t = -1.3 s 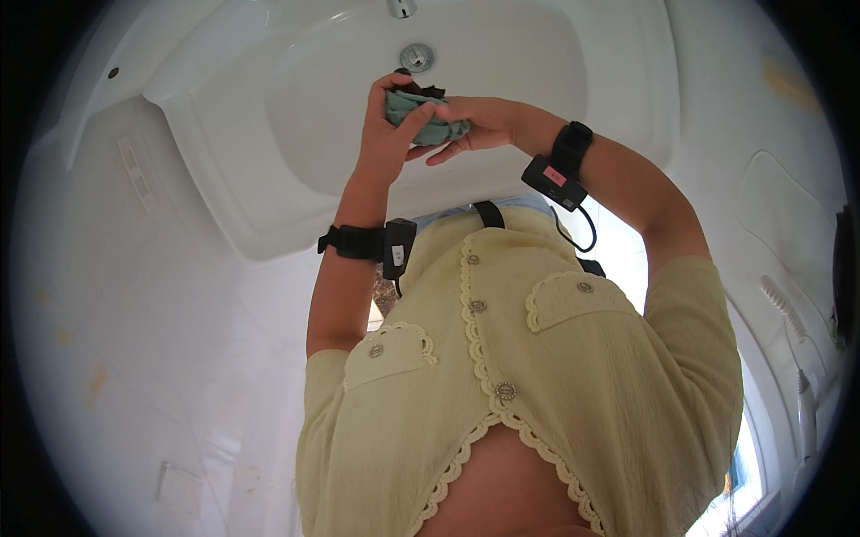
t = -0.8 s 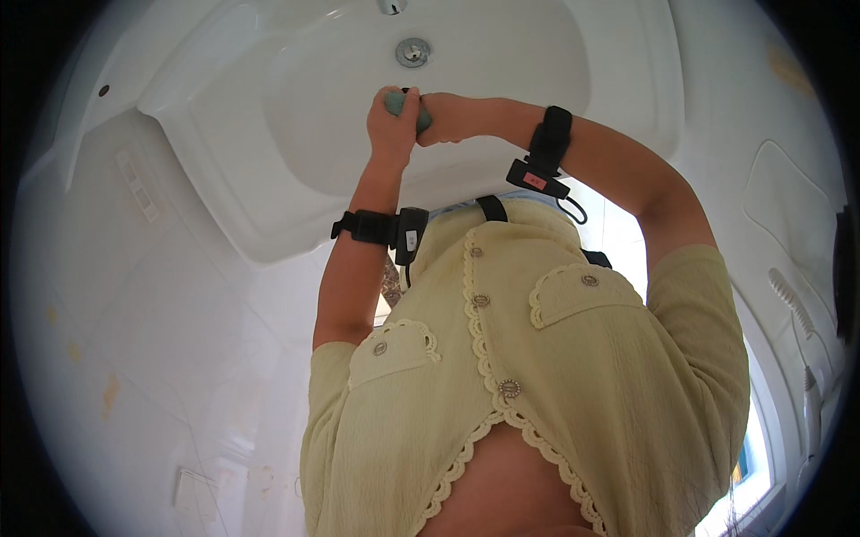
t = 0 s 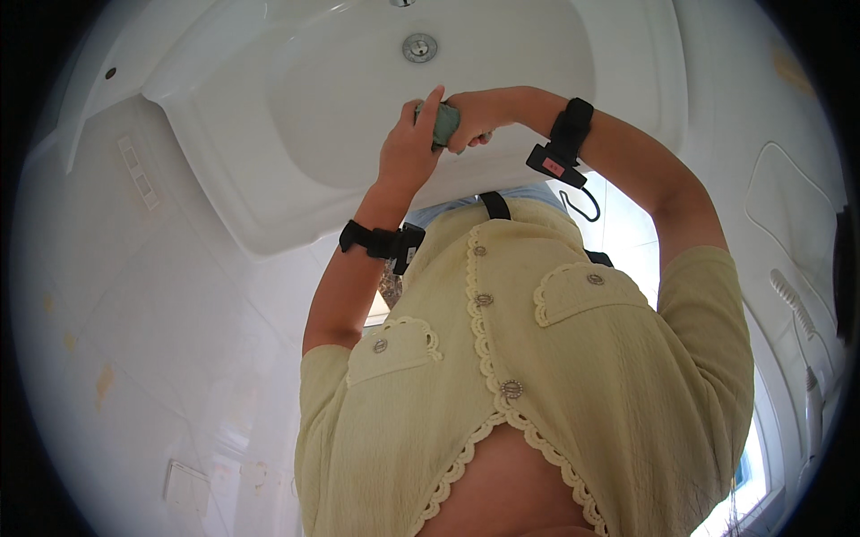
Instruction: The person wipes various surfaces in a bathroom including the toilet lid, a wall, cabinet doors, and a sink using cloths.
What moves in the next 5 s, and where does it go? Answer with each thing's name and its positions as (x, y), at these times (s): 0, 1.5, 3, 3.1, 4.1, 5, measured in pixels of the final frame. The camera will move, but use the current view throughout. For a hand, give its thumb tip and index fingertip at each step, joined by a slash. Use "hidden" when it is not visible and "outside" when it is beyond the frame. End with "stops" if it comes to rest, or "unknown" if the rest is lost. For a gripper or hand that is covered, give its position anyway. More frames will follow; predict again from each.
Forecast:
green cloth: (442, 122) (451, 142) (428, 115) (427, 105) outside (410, 9)
dark brown cloth: hidden (450, 130) (414, 98) (404, 102) (269, 135) (358, 57)
left hand: (443, 140)/(441, 90) (426, 119)/(434, 99) (400, 108)/(398, 94) (383, 114)/(381, 97) (257, 161)/(247, 137) (379, 70)/(340, 40)
right hand: (455, 146)/(457, 139) (423, 106)/(418, 141) (440, 89)/(415, 81) (437, 101)/(417, 82) (455, 7)/(453, 1) (426, 63)/(440, 44)

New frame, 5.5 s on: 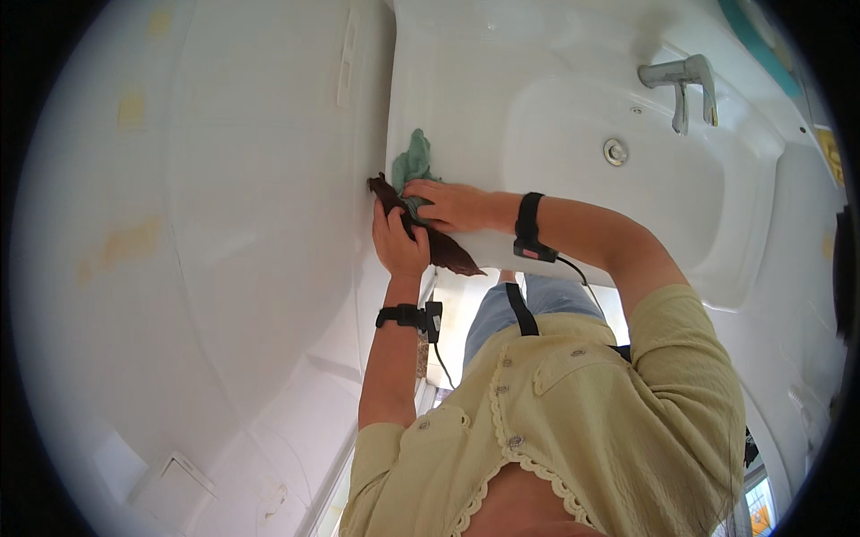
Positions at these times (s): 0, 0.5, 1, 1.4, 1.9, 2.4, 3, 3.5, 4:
green cloth: (413, 168) (396, 34) (498, 33) (419, 192) (397, 79) (471, 177) (495, 136) (491, 125) (419, 91)
dark brown cloth: (427, 235) (397, 206) (399, 212) (399, 221) (400, 202) (402, 203) (399, 208) (378, 229) (370, 229)
left hand: (414, 222)/(401, 205) (385, 200)/(374, 184) (387, 207)/(378, 191) (385, 214)/(379, 201) (386, 204)/(379, 201) (412, 215)/(408, 207) (427, 217)/(423, 189) (407, 230)/(392, 204) (403, 231)/(386, 202)
right hand: (434, 218)/(429, 207) (400, 55)/(398, 44) (480, 62)/(486, 50) (448, 223)/(438, 217) (391, 102)/(388, 89) (500, 193)/(493, 186) (521, 146)/(504, 137) (510, 136)/(499, 129) (438, 101)/(421, 87)

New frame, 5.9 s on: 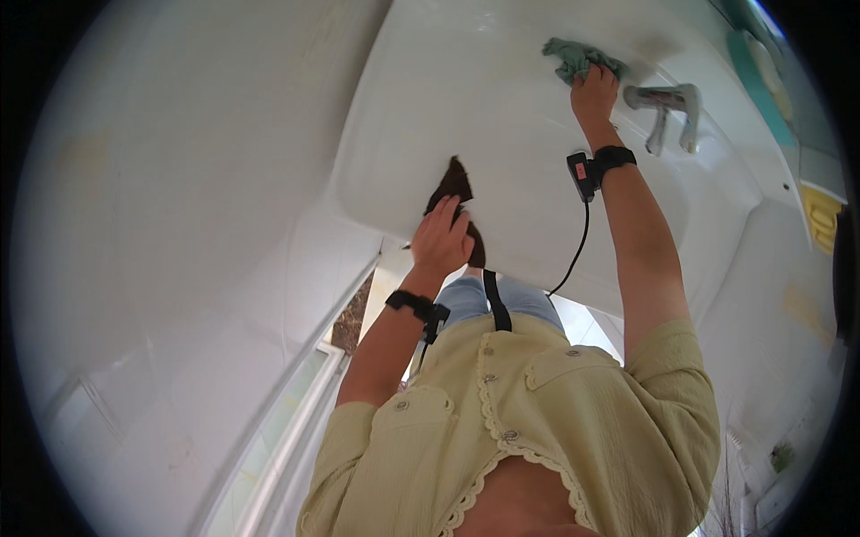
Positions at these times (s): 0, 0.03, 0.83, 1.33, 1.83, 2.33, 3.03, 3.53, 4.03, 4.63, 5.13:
green cloth: (579, 58) (573, 58) (417, 190) (471, 208) (616, 244) (528, 195) (665, 286) (663, 273) (587, 289) (333, 359) (301, 351)
dark brown cloth: (456, 201) (457, 203) (455, 271) (403, 332) (382, 343) (423, 331) (483, 318) (488, 314) (407, 381) (243, 387) (317, 368)
left hand: (466, 228)/(468, 209) (464, 230)/(467, 212) (428, 269)/(431, 269) (384, 329)/(386, 319) (391, 342)/(383, 336) (419, 329)/(413, 319) (479, 313)/(474, 303) (489, 309)/(480, 296) (384, 384)/(390, 369) (239, 398)/(221, 382) (298, 370)/(281, 358)
right hand: (571, 71)/(582, 64) (559, 72)/(569, 64) (441, 222)/(430, 205) (490, 239)/(484, 229) (624, 263)/(618, 257) (541, 203)/(534, 200) (670, 300)/(667, 294) (661, 284)/(663, 276) (600, 283)/(594, 270) (336, 369)/(317, 341) (313, 371)/(291, 377)

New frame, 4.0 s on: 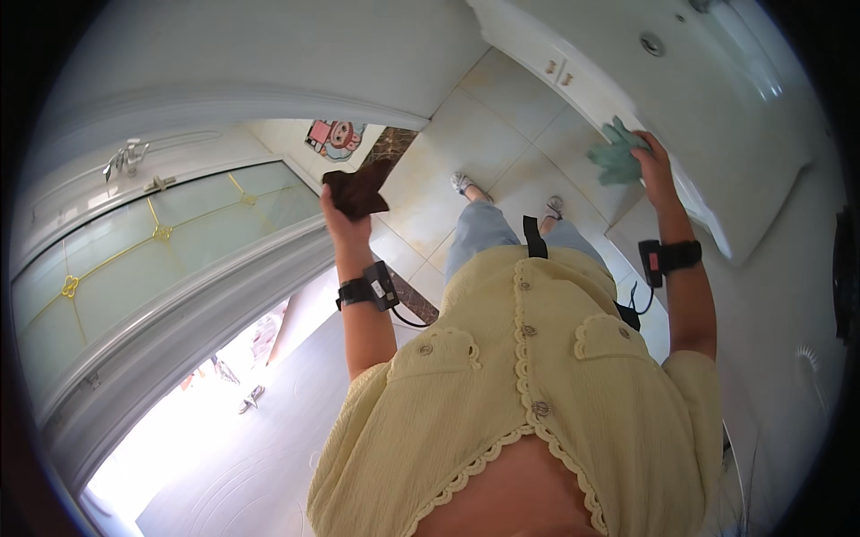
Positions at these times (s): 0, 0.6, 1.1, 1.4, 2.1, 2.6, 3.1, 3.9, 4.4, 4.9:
green cloth: (617, 152) (258, 48) (246, 85) (128, 98) (196, 101) (92, 99) (133, 140) (217, 84) (179, 54) (162, 46)
dark brown cloth: (359, 189) (179, 129) (260, 129) (220, 149) (250, 151) (246, 152) (186, 158) (211, 91) (170, 69) (181, 61)
left hand: (329, 179)/(344, 167) (168, 133)/(165, 125) (239, 124)/(232, 115) (192, 143)/(193, 127) (226, 160)/(230, 146) (235, 154)/(239, 143) (180, 169)/(188, 139) (239, 103)/(207, 91) (194, 77)/(181, 64) (164, 58)/(163, 42)
right hand: (634, 145)/(628, 131) (256, 61)/(252, 23) (250, 118)/(224, 113) (150, 138)/(113, 155) (207, 126)/(186, 137) (136, 123)/(123, 117) (153, 164)/(141, 158) unknown

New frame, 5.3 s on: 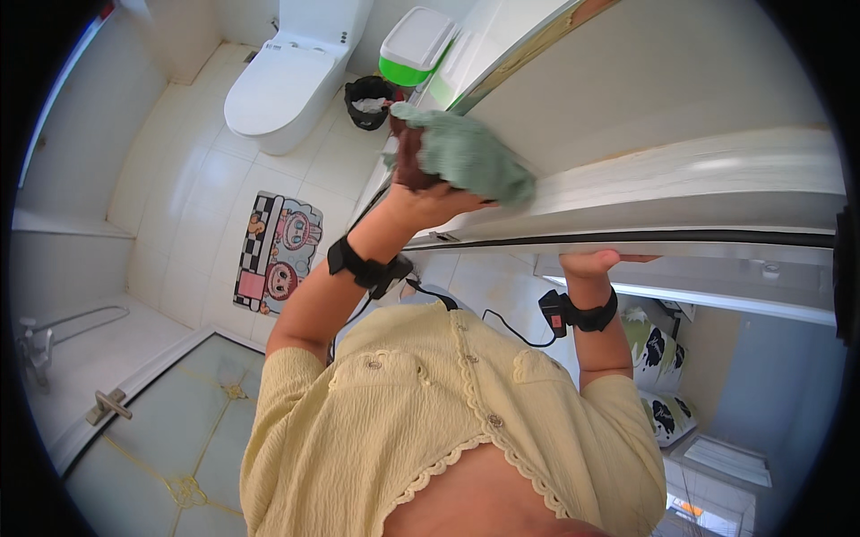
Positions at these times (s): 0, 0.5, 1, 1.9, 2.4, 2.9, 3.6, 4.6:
green cloth: (466, 154) (423, 106) (429, 297) (488, 177) (431, 207) (463, 184) (434, 227) (425, 240)
dark brown cloth: (411, 154) (439, 158) (427, 173) (471, 249) (394, 273) (364, 260) (323, 463) (249, 363)
left hand: (488, 197)/(487, 173) (472, 140)/(451, 111) (467, 267)/(439, 245) (495, 242)/(435, 209) (417, 255)/(375, 234) (369, 258)/(331, 239) (318, 456)/(302, 472) (248, 357)/(231, 359)
right hand: (603, 250)/(654, 212) (572, 234)/(589, 183) (592, 307)/(620, 243) (493, 217)/(474, 182) (437, 227)/(423, 214) (446, 207)/(464, 188) (421, 229)/(430, 217) (424, 219)/(432, 217)

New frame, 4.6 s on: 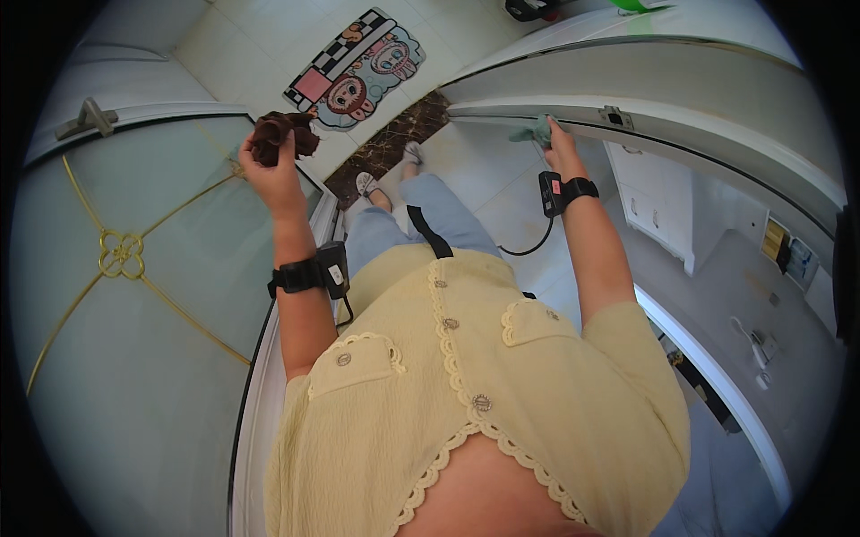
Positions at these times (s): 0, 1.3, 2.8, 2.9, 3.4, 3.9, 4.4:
green cloth: (535, 132) (562, 101) (459, 111) (459, 112) (502, 80) (457, 86) (513, 78)
dark brown cloth: (282, 137) (550, 114) (462, 117) (462, 116) (477, 72) (452, 89) (495, 84)
left hand: (287, 128)/(262, 124) (562, 131)/(558, 106) (469, 115)/(459, 110) (476, 113)/(467, 108) (496, 89)/(491, 74) (459, 85)/(444, 86) (499, 96)/(504, 86)
right hand: (549, 111)/(553, 116) (618, 189)/(636, 181) (580, 145)/(603, 121) (577, 145)/(606, 124) (579, 142)/(602, 123) (580, 140)/(601, 123) (570, 133)/(589, 121)

